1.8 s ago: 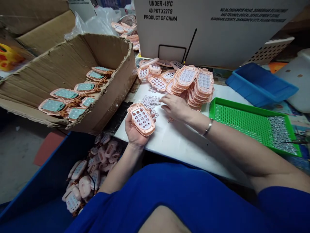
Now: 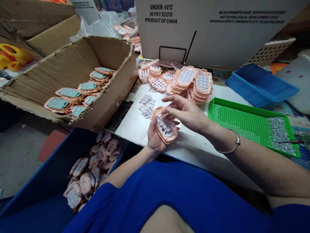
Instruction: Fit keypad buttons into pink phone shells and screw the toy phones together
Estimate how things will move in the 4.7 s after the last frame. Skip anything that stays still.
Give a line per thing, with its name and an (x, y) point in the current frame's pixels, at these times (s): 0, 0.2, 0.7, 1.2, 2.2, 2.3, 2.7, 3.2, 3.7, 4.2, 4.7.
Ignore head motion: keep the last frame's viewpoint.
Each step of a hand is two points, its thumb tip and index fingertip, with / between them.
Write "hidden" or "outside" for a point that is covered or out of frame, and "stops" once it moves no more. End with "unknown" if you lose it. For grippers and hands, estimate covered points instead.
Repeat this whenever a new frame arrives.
pink phone shell: (165, 125) (162, 125) (163, 124) (164, 124) (151, 120) (153, 121) (154, 121) (155, 119) (156, 117) (156, 118) (156, 116)
white keypad button sheet: (165, 124) (161, 122) (162, 123) (164, 123) (151, 119) (152, 119) (154, 119) (154, 117) (155, 116) (156, 118) (155, 115)
small pink button strip: hidden hidden hidden hidden (170, 117) (169, 116) (170, 114) (175, 109) (166, 124) (162, 127) hidden
left hand: (154, 112)/(166, 111) (149, 113)/(161, 107) (151, 115)/(161, 109) (151, 116)/(163, 109) (139, 110)/(154, 105) (140, 110)/(155, 105) (142, 109)/(157, 105) (143, 108)/(156, 106) (145, 110)/(157, 107) (143, 113)/(159, 108) (142, 106)/(157, 103)
right hand: (164, 108)/(162, 102) (171, 122)/(161, 120) (169, 127)/(160, 127) (173, 129)/(169, 127) (174, 115)/(174, 115) (171, 115)/(172, 116) (172, 114)/(170, 114) (173, 109)/(177, 111) (165, 124)/(169, 130) (163, 124)/(170, 131) (166, 128)/(162, 125)

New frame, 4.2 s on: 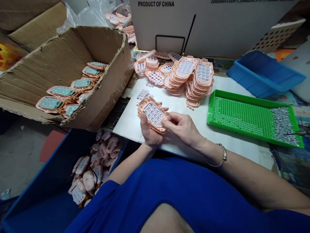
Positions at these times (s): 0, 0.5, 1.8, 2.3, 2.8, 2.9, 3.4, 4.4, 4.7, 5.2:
pink phone shell: (154, 115) (154, 112) (191, 64) stops
pink phone shell: hidden hidden (156, 107) (143, 97) (134, 95) (137, 96) hidden hidden hidden hidden
pink phone shell: hidden hidden hidden hidden hidden hidden (135, 92) (130, 90) stops
white keypad button sheet: (154, 114) (154, 110) (190, 62) stops
left hand: (140, 109)/(156, 104) (139, 103)/(155, 98) (143, 95)/(157, 94) (126, 86)/(141, 83) (121, 82)/(132, 82) (124, 82)/(133, 84) (125, 82)/(131, 81) (115, 82)/(125, 75) (110, 80)/(125, 73) (110, 80)/(126, 74)
right hand: (162, 120)/(170, 127) (165, 125)/(160, 122) (187, 71)/(188, 76) (163, 75)/(166, 80) (146, 77)/(149, 80) (147, 76)/(150, 79) (144, 79)/(147, 82) (154, 86)/(152, 88) (150, 78)/(146, 80) (154, 72)/(154, 73)

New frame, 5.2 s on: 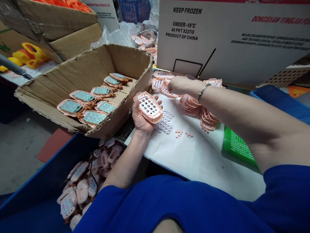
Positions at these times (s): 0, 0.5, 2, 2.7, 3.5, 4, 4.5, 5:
pink phone shell: (149, 107) (148, 107) (208, 161) (220, 181) (188, 160) (185, 160) (187, 161) (192, 161)
white keypad button sheet: hidden hidden (238, 177) (230, 187) (188, 158) (185, 158) (187, 159) (192, 159)
small pink button strip: hidden hidden hidden hidden (207, 133) (201, 137) (199, 139) (190, 165)
left hand: (135, 96)/(149, 91) (126, 95)/(152, 89) (186, 129)/(201, 131) (196, 145)/(211, 150) (161, 133)/(187, 134) (158, 133)/(186, 136) (161, 134)/(186, 138) (171, 135)/(189, 134)
right hand: (171, 91)/(170, 92) (167, 105)/(161, 106) (231, 168)/(219, 168) (218, 185)/(202, 176) (212, 139)/(204, 137) (204, 136)/(199, 135) (201, 138)/(198, 141) (194, 166)/(188, 163)

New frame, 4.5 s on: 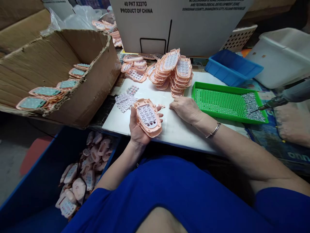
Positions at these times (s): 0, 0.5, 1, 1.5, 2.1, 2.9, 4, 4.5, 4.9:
pink phone shell: (148, 116) (154, 115) (149, 115) (142, 105) (155, 95) stops
pink phone shell: hidden hidden hidden hidden hidden hidden (124, 95) (134, 130) (132, 132)
pink phone shell: hidden hidden hidden hidden hidden hidden (120, 83) (120, 83) (126, 90)
white keypad button sheet: (148, 115) (153, 114) (149, 114) (142, 105) (155, 95) stops
small pink button strip: (170, 107) (158, 124) hidden hidden hidden hidden hidden hidden hidden
left hand: (130, 106)/(152, 103) (139, 104)/(156, 101) (134, 104)/(151, 102) (123, 95)/(141, 91) (114, 99)/(132, 102) (111, 101)/(132, 98) (115, 102)/(129, 95) (118, 110)/(137, 111) (117, 115)/(136, 113)
right hand: (172, 106)/(171, 110) (160, 124)/(159, 125) (153, 133)/(152, 127) (150, 113)/(153, 115) (165, 96)/(166, 102) (135, 77)/(136, 80) (133, 101)/(138, 103) (141, 113)/(137, 115) (132, 90)/(134, 93)

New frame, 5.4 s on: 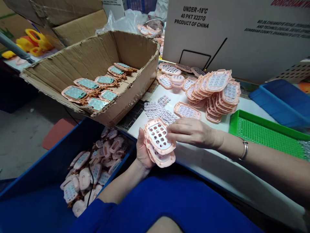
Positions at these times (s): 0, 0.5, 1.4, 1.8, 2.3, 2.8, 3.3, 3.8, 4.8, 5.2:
pink phone shell: (164, 159) (163, 160) (177, 156) (185, 162) hidden hidden hidden hidden hidden hidden
pink phone shell: (160, 136) (159, 136) (174, 135) (181, 140) (182, 146) (179, 141) (181, 138) (179, 138) (179, 137) (183, 139)
white keypad button sheet: (164, 101) (161, 100) (180, 114) (183, 138) (178, 142) (176, 137) (179, 136) (178, 135) (177, 135) (182, 137)
left hand: (142, 125)/(160, 122) (145, 129)/(161, 123) (161, 123)/(171, 118) (168, 128)/(179, 122) (167, 132)/(180, 129) (163, 127)/(177, 124) (167, 128)/(180, 123) (165, 128)/(179, 123) (168, 127)/(180, 122) (167, 125)/(184, 124)
right hand: (177, 137)/(169, 138) (168, 100)/(156, 98) (178, 117)/(178, 114) (188, 146)/(180, 136) (198, 172)/(185, 144) (192, 126)/(190, 129) (188, 159)/(184, 154) (187, 168)/(183, 159) (186, 165)/(178, 142) (193, 158)/(190, 155)

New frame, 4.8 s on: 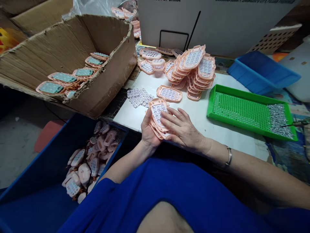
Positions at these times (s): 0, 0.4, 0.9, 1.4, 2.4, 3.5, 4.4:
pink phone shell: hidden hidden (145, 123) (153, 133) (134, 117) (141, 116) (155, 118)
pink phone shell: (160, 115) (162, 115) (170, 92) (169, 90) hidden (167, 90) (167, 90)
white keypad button sheet: (159, 115) (162, 114) (170, 92) (168, 90) hidden (168, 89) (168, 89)
white keypad button sheet: hidden hidden (153, 101) (153, 101) (146, 99) (164, 109) (164, 104)
left hand: (149, 107)/(161, 102) (148, 106)/(165, 103) (129, 109)/(145, 106) (144, 113)/(159, 111) (121, 104)/(136, 102) (129, 104)/(142, 102) (144, 103)/(157, 101)
right hand: (166, 137)/(159, 120) (171, 129)/(169, 129) (183, 96)/(181, 101) (169, 83)/(168, 87) (154, 97)/(154, 98) (169, 104)/(163, 102) (167, 103)/(170, 102)

